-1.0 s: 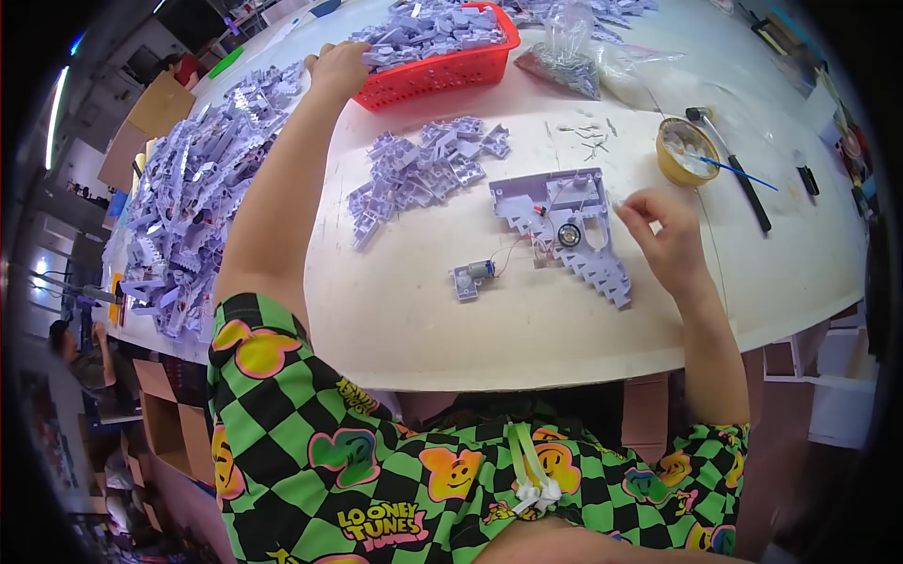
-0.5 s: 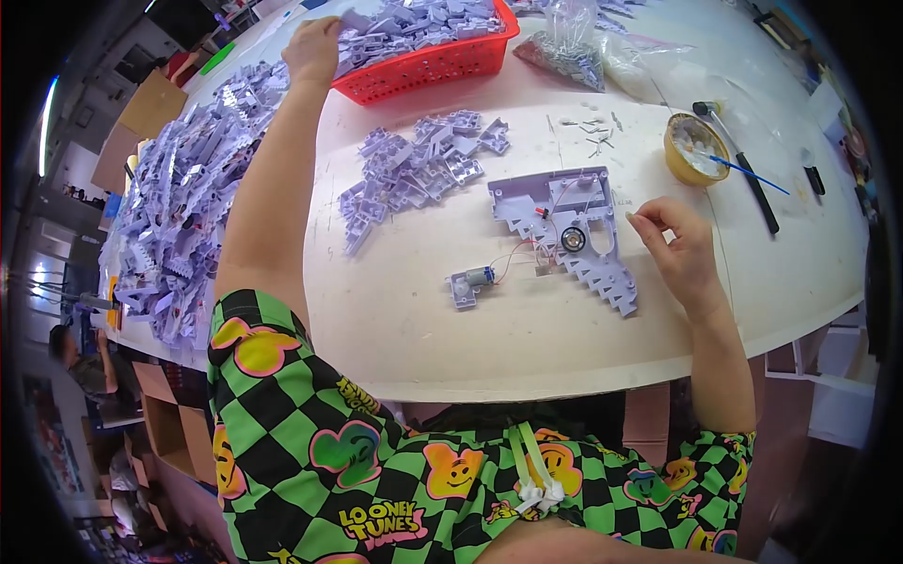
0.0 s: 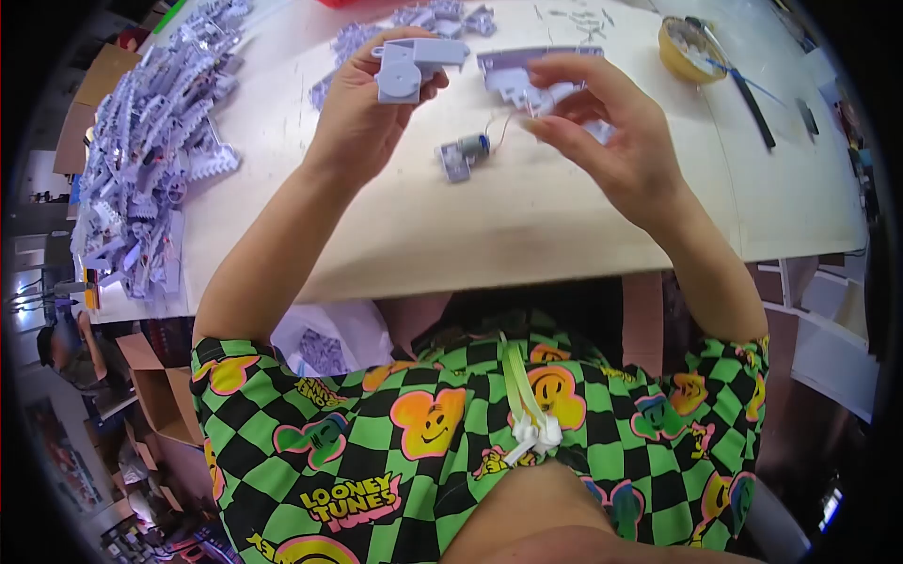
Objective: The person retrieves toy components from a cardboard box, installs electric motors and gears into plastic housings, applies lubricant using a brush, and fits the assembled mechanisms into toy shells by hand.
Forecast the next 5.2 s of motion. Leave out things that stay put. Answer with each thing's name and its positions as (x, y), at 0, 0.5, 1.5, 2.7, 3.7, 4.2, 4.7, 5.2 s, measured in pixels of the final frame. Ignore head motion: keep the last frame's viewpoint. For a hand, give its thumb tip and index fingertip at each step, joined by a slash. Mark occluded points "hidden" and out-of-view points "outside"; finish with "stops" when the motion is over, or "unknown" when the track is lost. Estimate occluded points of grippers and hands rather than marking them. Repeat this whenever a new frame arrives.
lavender plastic gearbox cover: (411, 66) (454, 78) (520, 102) (466, 145) (480, 128) (481, 133) (488, 123) (482, 122)
small gearbox housing with wired motor: (461, 154) (461, 154) (463, 149) (446, 165) (496, 136) (489, 141) (497, 127) (483, 130)
left hand: (417, 59)/(428, 34) (458, 124)/(456, 86) (467, 162)/(455, 123) (456, 192)/(444, 130) (469, 154)/(477, 112) (464, 164)/(481, 121) (472, 140)/(482, 116) (468, 160)/(475, 113)
right hand: (537, 121)/(540, 89) (546, 72)/(544, 49) (544, 102)/(544, 98) (499, 138)/(496, 117) (526, 143)/(530, 136) (530, 140)/(514, 126) (511, 129)/(506, 88) (518, 153)/(517, 114)

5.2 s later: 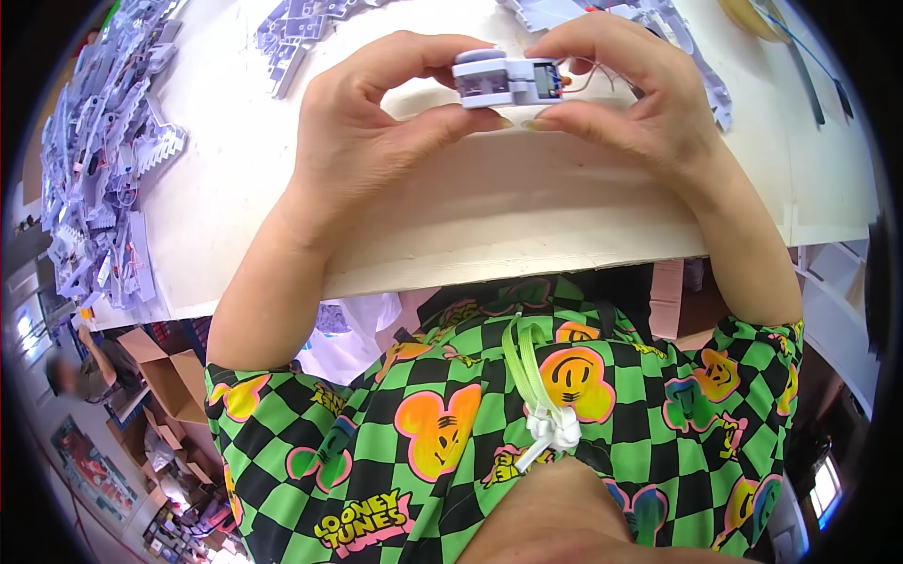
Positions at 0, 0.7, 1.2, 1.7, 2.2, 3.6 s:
lavender plastic gearbox cover: (494, 66) (510, 44) (530, 29) outside outside outside
small gearbox housing with wired motor: (505, 89) (514, 66) (532, 51) (512, 25) outside (649, 4)
lavender toy gun shell with speaker: (652, 23) (652, 23) (652, 23) (652, 23) (622, 15) (631, 24)
left hand: (477, 122)/(482, 54) (487, 82)/(478, 20) (511, 72)/(497, 1) (483, 29)/outside (540, 19)/outside outside
right hand: (548, 110)/(546, 55) (551, 99)/(559, 45) (567, 82)/(557, 13) (568, 25)/outside outside/(663, 5) (692, 104)/(708, 51)

